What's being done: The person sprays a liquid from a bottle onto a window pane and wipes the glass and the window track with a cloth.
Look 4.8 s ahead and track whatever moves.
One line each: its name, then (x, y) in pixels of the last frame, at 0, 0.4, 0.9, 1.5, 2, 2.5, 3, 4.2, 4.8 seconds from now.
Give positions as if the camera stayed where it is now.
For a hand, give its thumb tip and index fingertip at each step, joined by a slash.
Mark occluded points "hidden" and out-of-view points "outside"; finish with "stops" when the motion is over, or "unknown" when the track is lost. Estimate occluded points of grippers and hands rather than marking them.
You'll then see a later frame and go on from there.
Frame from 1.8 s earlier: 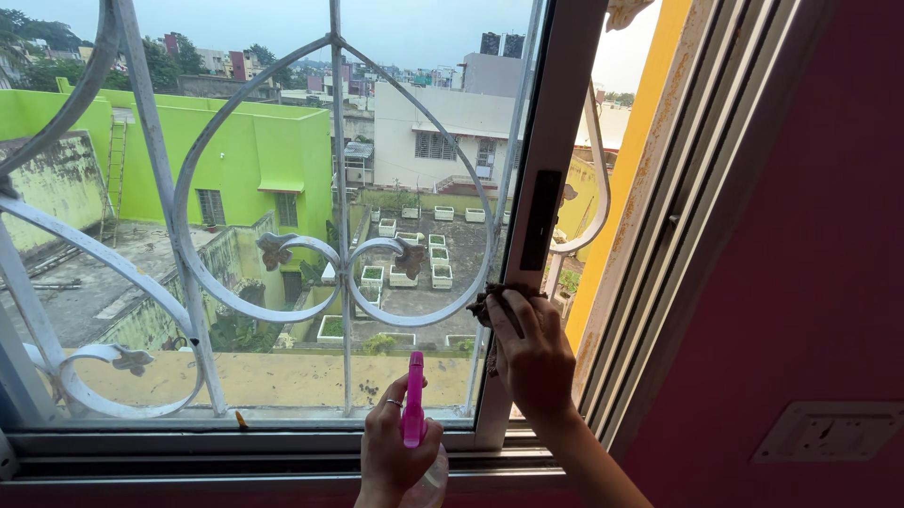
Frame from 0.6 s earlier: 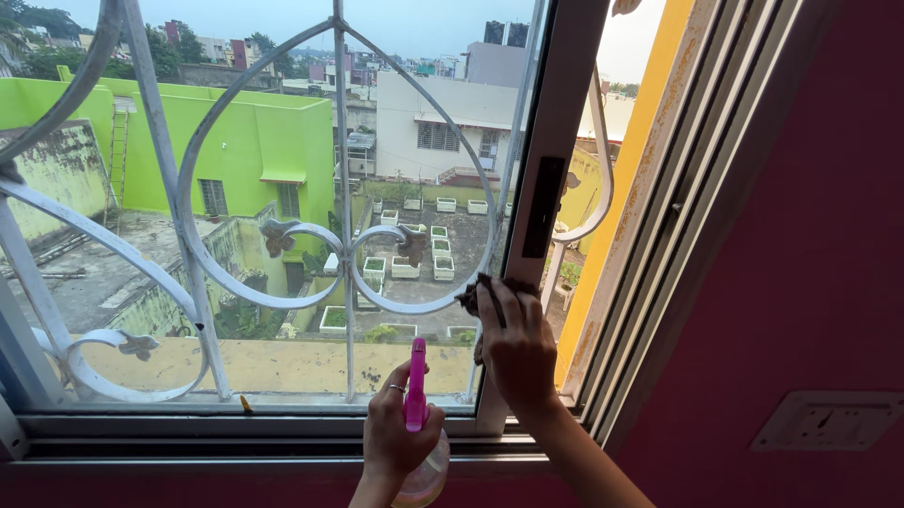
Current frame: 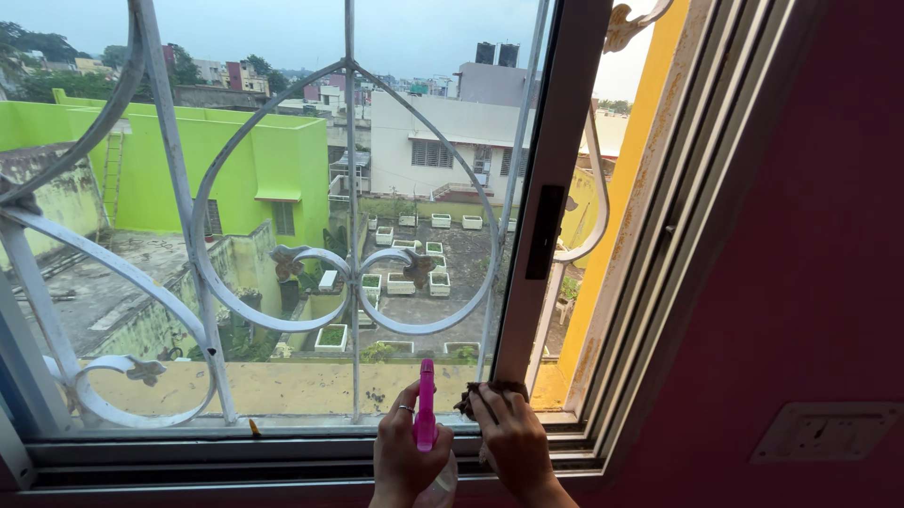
clear spray bottle with pink trigger head: (427, 437) (452, 454) (467, 449) (394, 448) (395, 442) (395, 444) (393, 443) (415, 439) (410, 443)
dark brown cloth: (489, 397) (528, 421) (549, 401) (496, 310) (477, 369) (460, 321) (456, 417) (501, 311) (492, 369)
left hand: (439, 426)/(427, 381) (460, 442)/(454, 387) (477, 441)/(472, 385) (407, 433)/(394, 380) (405, 430)/(397, 384) (406, 430)/(396, 386) (404, 428)/(395, 382) (426, 426)/(416, 382) (423, 426)/(415, 383)
right hand: (491, 426)/(476, 393) (538, 448)/(521, 409) (551, 431)/(544, 389) (498, 331)/(490, 307) (479, 404)/(455, 370) (455, 343)/(443, 319) (449, 441)/(433, 420) (505, 330)/(501, 307) (492, 390)/(483, 370)

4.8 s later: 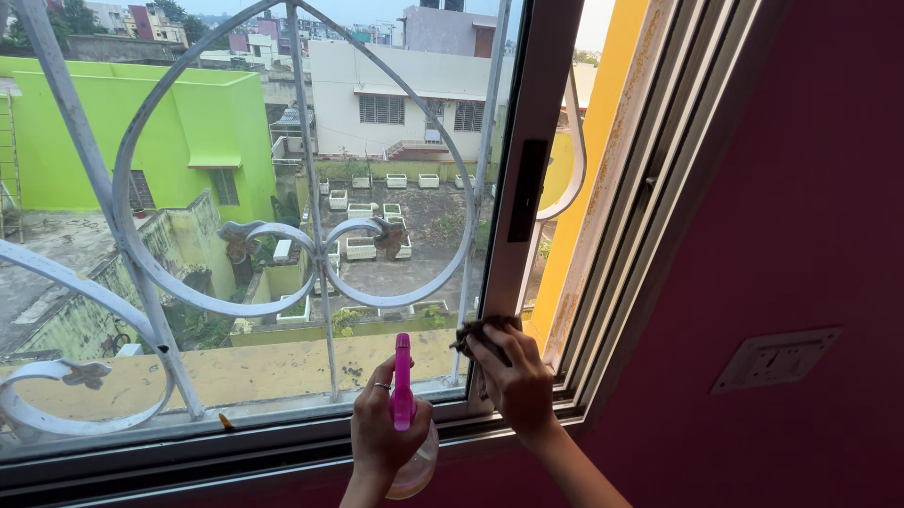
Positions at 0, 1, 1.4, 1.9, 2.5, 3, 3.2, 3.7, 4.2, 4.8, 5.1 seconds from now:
clear spray bottle with pink trigger head: (404, 418) (405, 422) (405, 420) (406, 418) (407, 417) (386, 427) (363, 433) (342, 428) stops
dark brown cloth: (482, 336) (486, 341) (480, 394) (488, 327) (476, 352) (456, 343) (445, 298) (432, 378) (410, 343) (414, 396) (417, 409)
left hand: (416, 399)/(404, 357) (417, 402)/(404, 357) (418, 402)/(404, 355) (416, 400)/(402, 355) (418, 401)/(402, 355) (396, 407)/(385, 360) (373, 413)/(362, 369) (355, 407)/(344, 366) stops
right hand: (483, 356)/(472, 338) (485, 358)/(479, 345) (489, 415)/(471, 401) (491, 341)/(487, 322) (470, 372)/(458, 357) (455, 375)/(432, 348) (440, 321)/(422, 298) (434, 402)/(408, 385) (408, 368)/(388, 345) (403, 426)/(385, 408) (420, 435)/(397, 413)

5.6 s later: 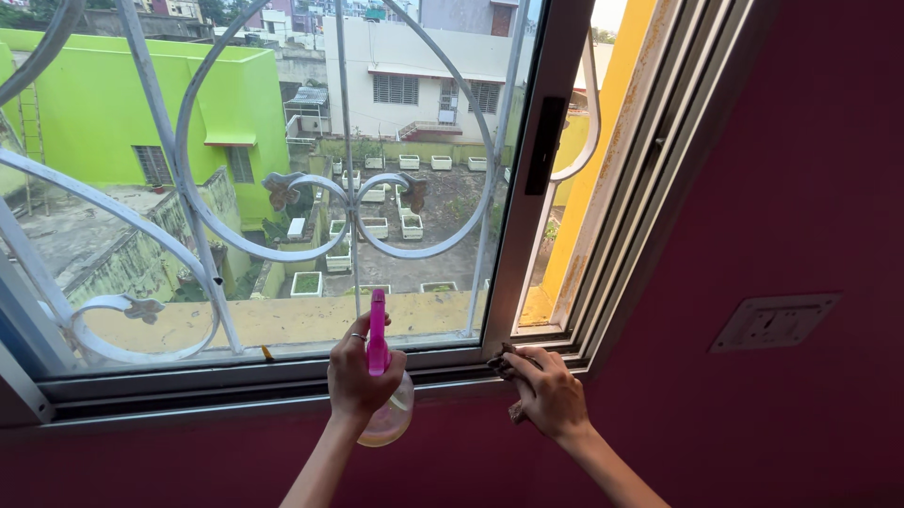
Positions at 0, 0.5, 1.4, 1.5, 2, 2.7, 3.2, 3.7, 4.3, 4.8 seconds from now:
clear spray bottle with pink trigger head: (379, 368) (422, 443) (369, 387) (366, 386) (365, 362) stops
dark brown cloth: (508, 365) (513, 366) (479, 339) (469, 321) (452, 343) (420, 356) (460, 333) (455, 309) (447, 309) (425, 304)
left hand: (391, 352)/(383, 319) (438, 426)/(433, 390) (381, 365)/(370, 337) (379, 364)/(367, 331) (374, 343)/(358, 308) (372, 341)/(352, 306) stops
right hand: (513, 378)/(507, 357) (514, 374)/(511, 353) (486, 356)/(486, 334) (476, 338)/(471, 319) (452, 360)/(445, 342) (428, 369)/(420, 349) (463, 346)/(459, 327) (455, 324)/(447, 306) (444, 327)/(444, 307) (426, 321)/(418, 300)

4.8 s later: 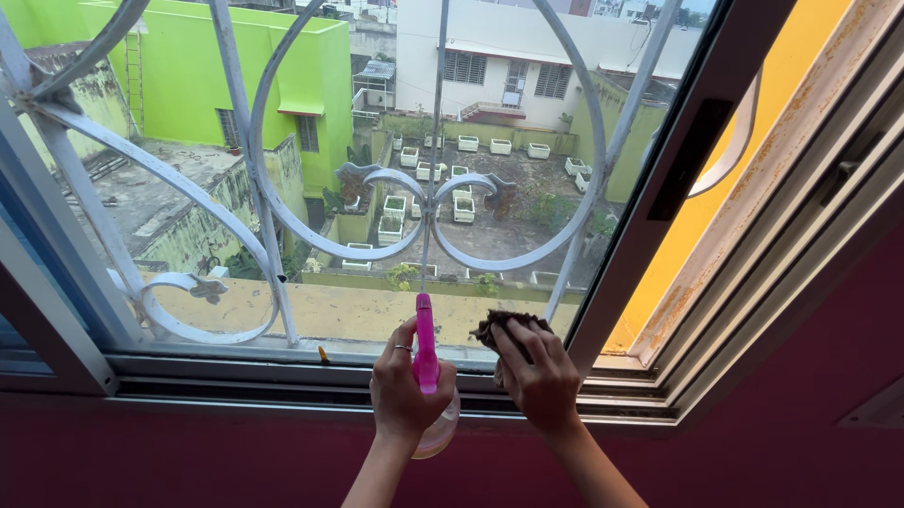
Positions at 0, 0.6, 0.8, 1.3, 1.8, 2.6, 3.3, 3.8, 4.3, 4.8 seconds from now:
clear spray bottle with pink trigger head: (429, 381) (427, 383) (426, 384) (425, 381) (422, 381) (423, 381) (425, 382) (438, 388) (449, 384) (448, 382)
dark brown cloth: (504, 327) (495, 364) (529, 322) (534, 314) (512, 375) (518, 389) (602, 294) (566, 368) (560, 380) (564, 273)
left hand: (441, 361)/(420, 317) (438, 361)/(421, 320) (436, 362)/(419, 320) (437, 361)/(422, 318) (434, 361)/(419, 319) (435, 364)/(418, 321) (436, 361)/(421, 322) (450, 365)/(431, 323) (459, 363)/(441, 321) (459, 363)/(442, 320)
right hand: (502, 346)/(497, 323) (499, 387)/(482, 364) (527, 347)/(521, 322) (533, 336)/(528, 309) (507, 391)/(503, 371) (533, 406)/(513, 382) (602, 312)/(597, 289) (567, 399)/(549, 368) (556, 394)/(546, 376) (554, 294)/(550, 270)

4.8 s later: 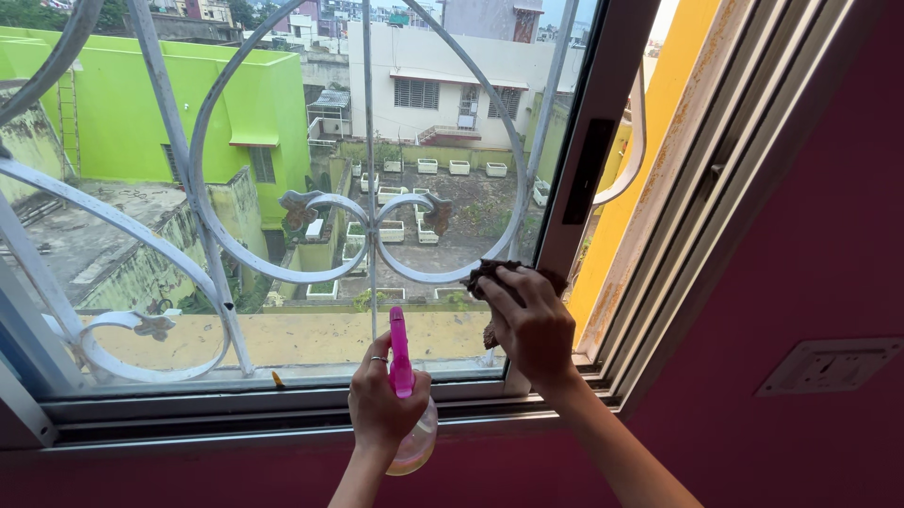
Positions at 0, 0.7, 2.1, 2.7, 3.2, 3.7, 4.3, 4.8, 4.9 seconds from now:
dark brown cloth: (501, 278) (478, 379) (489, 345) (488, 348) (446, 384) (441, 384) (492, 346) (489, 316) (483, 353)
right hand: (495, 298)/(488, 277) (476, 398)/(458, 377) (499, 378)/(480, 347) (491, 361)/(482, 344) (448, 398)/(440, 381) (439, 401)/(432, 384) (496, 368)/(485, 350) (499, 335)/(486, 313) (487, 370)/(473, 349)

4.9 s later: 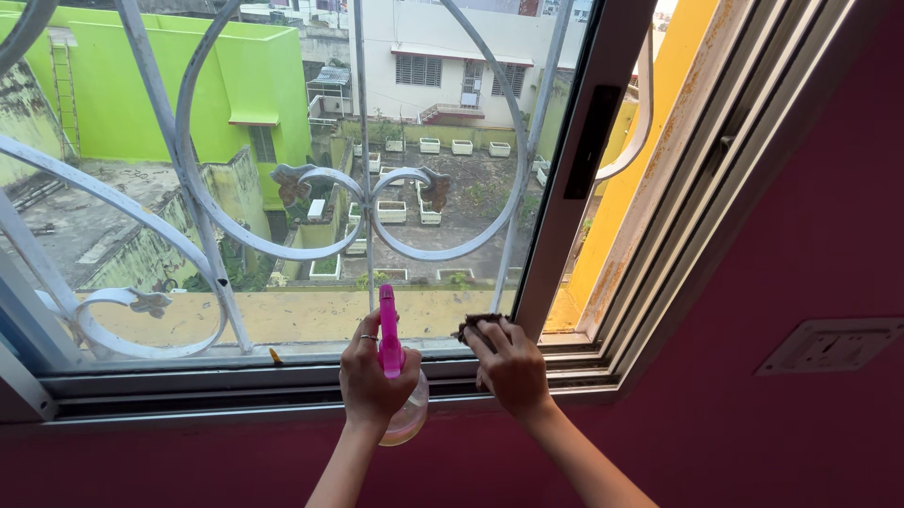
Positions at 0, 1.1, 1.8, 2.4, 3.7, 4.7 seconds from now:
clear spray bottle with pink trigger head: (395, 368) (428, 367) (426, 366) (434, 359) (510, 323) (441, 342)
dark brown cloth: (480, 329) (520, 298) (535, 235) (529, 308) (565, 216) (541, 233)
left hand: (405, 348)/(387, 310) (439, 353)/(422, 313) (437, 352)/(422, 313) (442, 344)/(429, 310) (525, 317)/(512, 260) (455, 341)/(438, 306)
right hand: (484, 346)/(470, 325) (522, 319)/(511, 299) (530, 252)/(529, 233) (532, 333)/(519, 312) (559, 239)/(554, 214) (544, 258)/(527, 235)

